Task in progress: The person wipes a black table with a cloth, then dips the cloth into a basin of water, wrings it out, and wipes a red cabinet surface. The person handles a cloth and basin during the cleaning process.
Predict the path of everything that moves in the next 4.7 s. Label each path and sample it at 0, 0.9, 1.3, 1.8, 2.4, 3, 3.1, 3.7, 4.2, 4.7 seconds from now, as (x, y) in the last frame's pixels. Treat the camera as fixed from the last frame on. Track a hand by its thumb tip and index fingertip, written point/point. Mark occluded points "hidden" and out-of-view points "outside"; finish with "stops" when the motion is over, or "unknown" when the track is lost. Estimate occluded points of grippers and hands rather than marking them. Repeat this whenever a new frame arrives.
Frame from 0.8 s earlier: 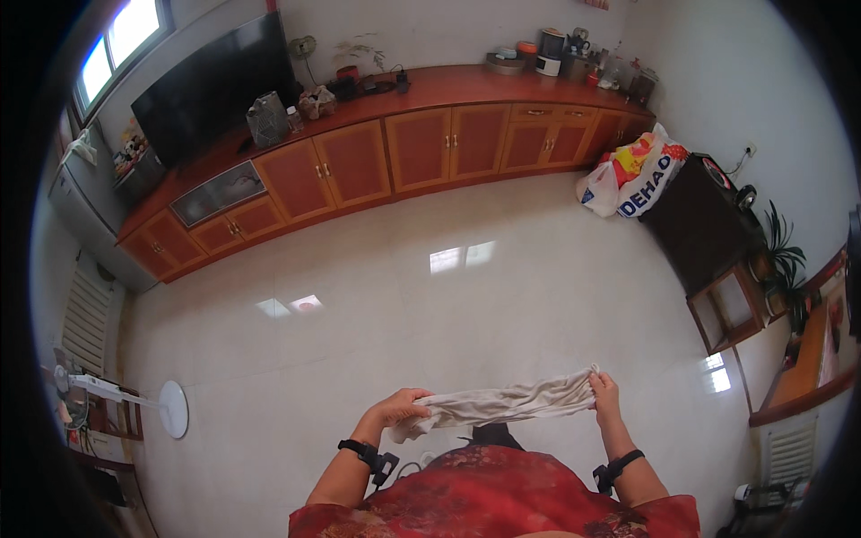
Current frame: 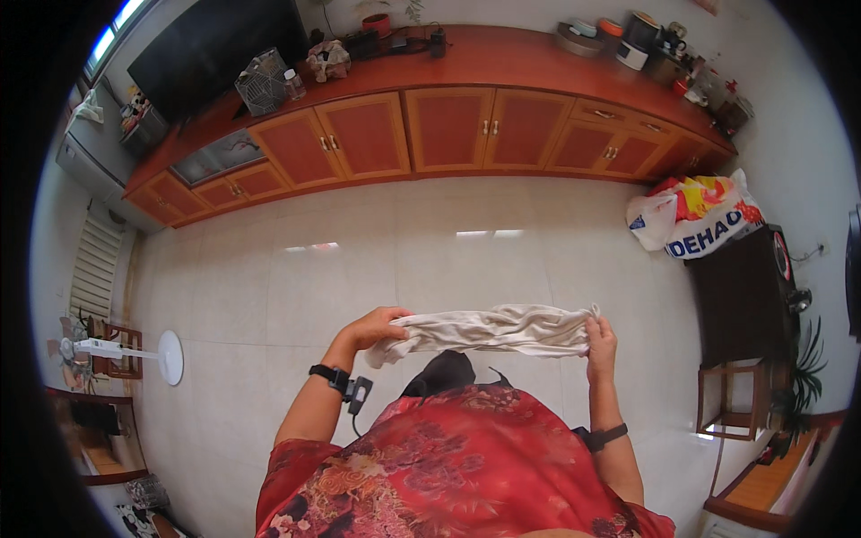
off-white cleaning cloth: (490, 331) (566, 197) (566, 121) (534, 65) (520, 90) (522, 87) (521, 86) (515, 71) (507, 64) (503, 51)
left hand: (406, 342)/(415, 327) (513, 191)/(514, 190) (513, 119)/(512, 117) (487, 53)/(484, 44) (485, 92)/(464, 93) (518, 89)/(504, 76) (518, 87)/(504, 74) (511, 74)/(500, 61) (504, 65)/(495, 53) (500, 53)/(491, 43)
right hand: (586, 325)/(582, 329) (631, 187)/(626, 184) (624, 111)/(619, 107) (604, 74)/(610, 74) (554, 94)/(561, 90) (527, 94)/(529, 80) (526, 92)/(527, 79) (519, 78)/(519, 66) unknown

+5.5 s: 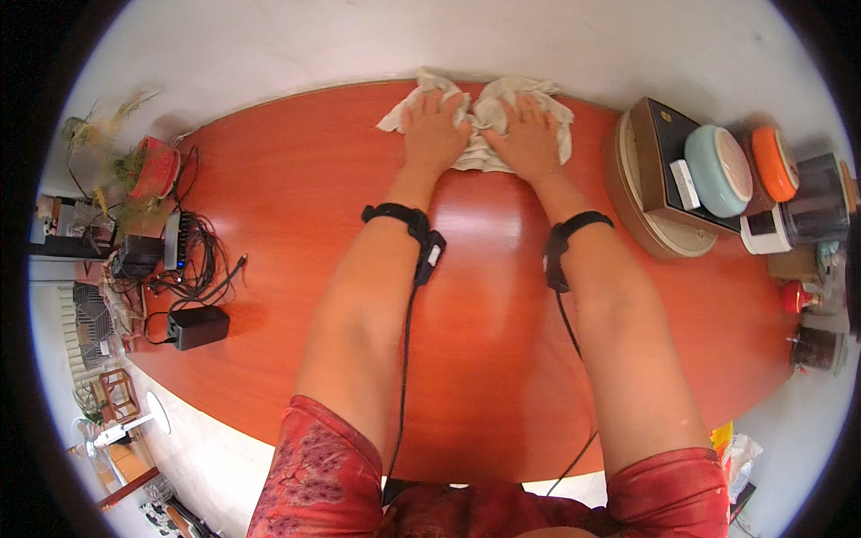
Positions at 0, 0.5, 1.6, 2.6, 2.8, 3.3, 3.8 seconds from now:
off-white cleaning cloth: (479, 128) (531, 174) (399, 414) (355, 335) (350, 315) (342, 237) (321, 186)
left hand: (465, 124)/(460, 95) (522, 177)/(520, 141) (410, 440)/(377, 412) (354, 353)/(328, 309) (349, 330)/(322, 289) (343, 247)/(317, 211) (319, 184)/(292, 159)
right hand: (482, 135)/(502, 101) (539, 191)/(557, 156) (432, 438)/(405, 410) (381, 358)/(362, 317) (374, 337)/(357, 295) (363, 258)/(356, 215) (336, 195)/(337, 156)

